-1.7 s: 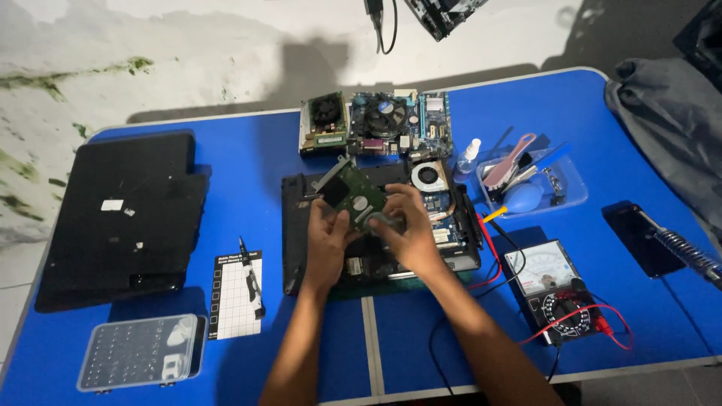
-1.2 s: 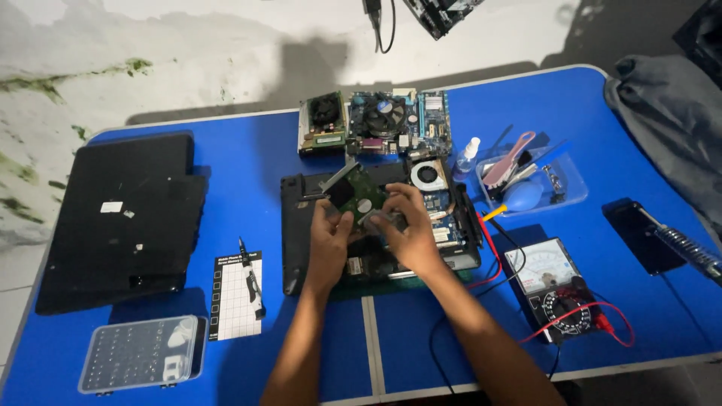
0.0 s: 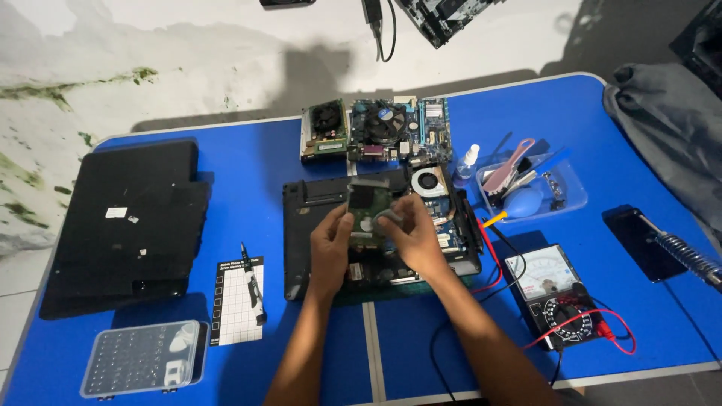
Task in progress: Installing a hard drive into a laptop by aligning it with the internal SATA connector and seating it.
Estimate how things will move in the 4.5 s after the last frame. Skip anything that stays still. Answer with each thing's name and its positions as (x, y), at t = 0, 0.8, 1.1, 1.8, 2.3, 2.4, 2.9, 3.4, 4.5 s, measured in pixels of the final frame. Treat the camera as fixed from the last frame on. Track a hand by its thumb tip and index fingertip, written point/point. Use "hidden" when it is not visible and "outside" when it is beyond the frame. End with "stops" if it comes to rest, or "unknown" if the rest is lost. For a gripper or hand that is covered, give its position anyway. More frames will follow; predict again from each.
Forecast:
hard drive with green circuit board: (369, 213) (374, 219) (375, 222) (377, 231) (373, 232) (372, 232) (374, 233) stops
small gray cloth: (386, 219) (393, 212) (397, 209) (386, 214) (396, 214) (397, 215) (387, 215) (383, 222) (383, 220)
left hand: (352, 209)/(356, 196) (361, 215)/(364, 200) (360, 215)/(367, 201) (371, 223)/(372, 207) (362, 216)/(364, 203) (362, 216)/(362, 202) (367, 222)/(368, 206) (379, 228)/(375, 210) (371, 225)/(367, 209)
right hand: (380, 219)/(394, 213) (385, 209)/(392, 201) (395, 206)/(390, 207) (378, 213)/(386, 204) (397, 208)/(394, 185) (396, 212)/(393, 183) (380, 219)/(400, 192) (375, 223)/(389, 217) (382, 222)/(384, 211)

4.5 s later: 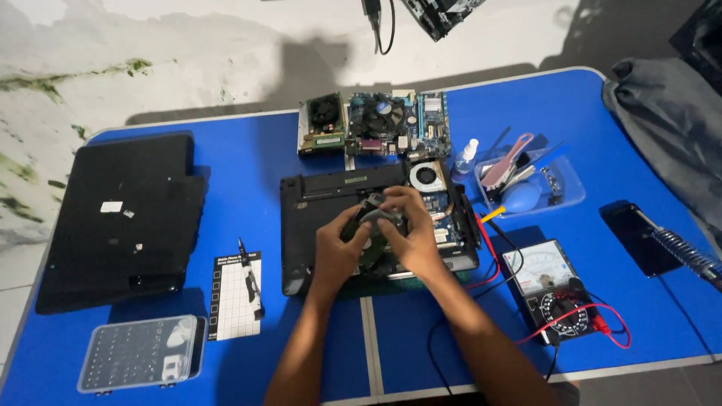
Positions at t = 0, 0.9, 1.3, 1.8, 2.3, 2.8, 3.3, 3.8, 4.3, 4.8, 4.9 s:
hard drive with green circuit board: (376, 230) (374, 232) (374, 225) (381, 229) (379, 227) (379, 224) (379, 221) (376, 214) (378, 216) (370, 205) (367, 203)
small gray cloth: (380, 217) (378, 214) (378, 210) (386, 207) (384, 205) (391, 204) (398, 206) (377, 217) (372, 220) stops
left hand: (368, 221)/(365, 205) (367, 224)/(372, 206) (371, 219)/(364, 200) (386, 237)/(378, 199) (376, 238)/(371, 200) (372, 235)/(369, 198) (378, 231)/(366, 193) (357, 215)/(357, 193) (359, 215)/(364, 192) (356, 213)/(350, 190) (351, 210)/(347, 187)
right hand: (379, 219)/(381, 207) (377, 216)/(386, 201) (374, 219)/(389, 187) (382, 209)/(396, 194) (379, 209)/(390, 193) (385, 209)/(405, 175) (396, 210)/(406, 178) (376, 225)/(399, 175) (365, 234)/(403, 170) (367, 233)/(399, 173) (363, 234)/(395, 172)

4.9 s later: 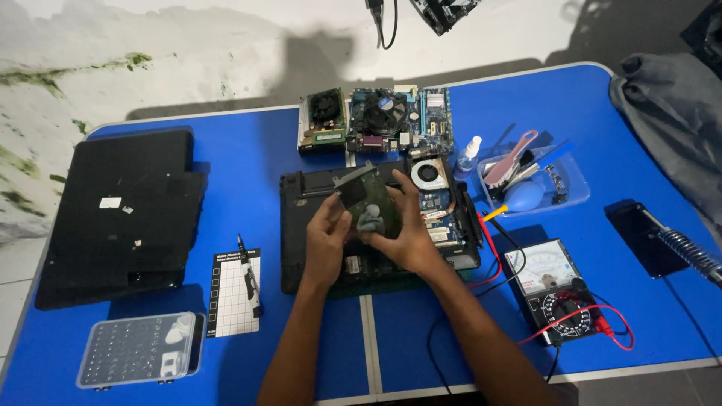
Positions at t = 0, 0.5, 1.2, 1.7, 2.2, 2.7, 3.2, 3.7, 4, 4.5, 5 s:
hard drive with green circuit board: (367, 201) (370, 204) (365, 201) (364, 202) (366, 205) (364, 205) (364, 207) (363, 205) (375, 214) (376, 210) (363, 204)
small gray cloth: (369, 223) (367, 224) (374, 221) (369, 225) (366, 226) (366, 226) (366, 226) (366, 225) (379, 216) (384, 212) (389, 208)
left hand: (350, 208)/(346, 185) (351, 212)/(349, 190) (349, 209)/(346, 188) (343, 207)/(337, 188) (341, 209)/(343, 191) (342, 209)/(341, 192) (339, 211)/(340, 193) (338, 208)/(342, 191) (353, 216)/(355, 199) (357, 214)/(355, 197) (343, 204)/(342, 185)
right hand: (363, 233)/(395, 170) (356, 237)/(394, 171) (362, 228)/(395, 175) (358, 240)/(379, 183) (355, 241)/(375, 187) (354, 242)/(373, 191) (355, 239)/(377, 191) (353, 237)/(371, 188) (364, 219)/(381, 190) (369, 216)/(386, 187) (379, 209)/(380, 191)

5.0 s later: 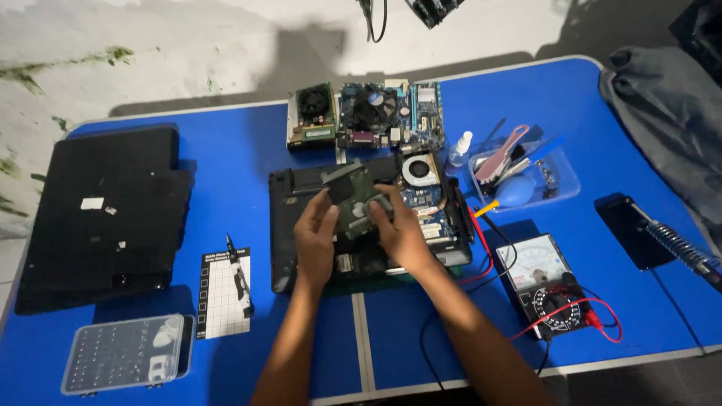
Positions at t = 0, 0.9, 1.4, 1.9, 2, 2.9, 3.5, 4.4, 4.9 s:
hard drive with green circuit board: (354, 201) (348, 202) (359, 214) (363, 215) (358, 211) (353, 207) (354, 207) stops
left hand: (333, 202)/(333, 182) (333, 206)/(321, 179) (348, 213)/(346, 189) (352, 212)/(353, 192) (348, 210)/(348, 189) (345, 207)/(339, 184) (343, 206)/(339, 185) (351, 209)/(348, 185) (349, 210)/(345, 188)
right hand: (371, 206)/(371, 188) (357, 221)/(366, 196) (374, 205)/(370, 210) (368, 206)/(370, 203) (365, 207)/(371, 203) (363, 211)/(370, 204) (364, 211)/(371, 205) (369, 206)/(376, 207) (371, 205)/(377, 215)

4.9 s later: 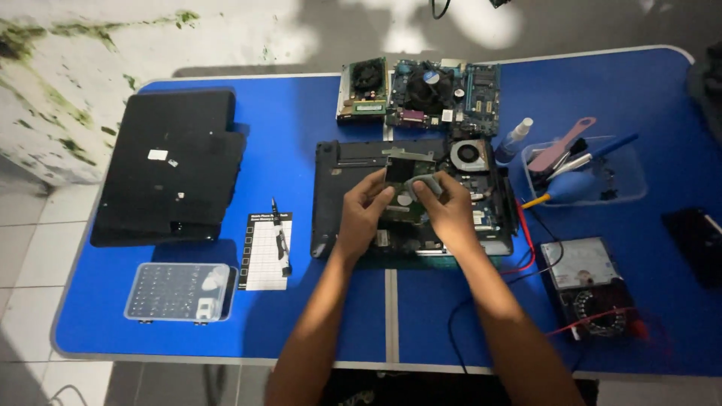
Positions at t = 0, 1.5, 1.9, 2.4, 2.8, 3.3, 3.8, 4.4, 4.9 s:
right hand: (418, 183)/(423, 194) (411, 189)/(414, 178) (413, 190)/(416, 180) (403, 196)/(413, 178) (419, 178)/(423, 198) (409, 188)/(418, 186) (408, 187)/(419, 188) (408, 192)/(422, 192) (412, 187)/(421, 196)

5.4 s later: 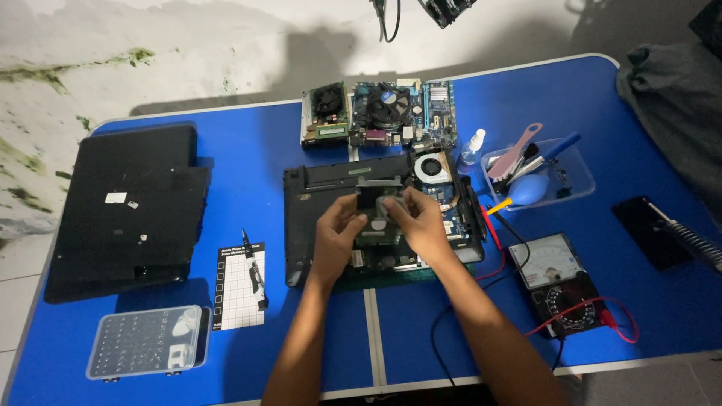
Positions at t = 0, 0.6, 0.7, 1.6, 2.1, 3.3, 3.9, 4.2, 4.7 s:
left hand: (371, 214)/(370, 192) (375, 210)/(373, 190) (379, 212)/(371, 191) (362, 203)/(367, 190) (364, 204)/(367, 192) stops
right hand: (386, 201)/(401, 217) (382, 200)/(398, 214) (381, 202)/(397, 215) (395, 200)/(392, 203) (394, 198)/(391, 208) (397, 209)/(392, 209) (402, 216)/(393, 211) (401, 213)/(392, 208) (396, 213)/(394, 214)

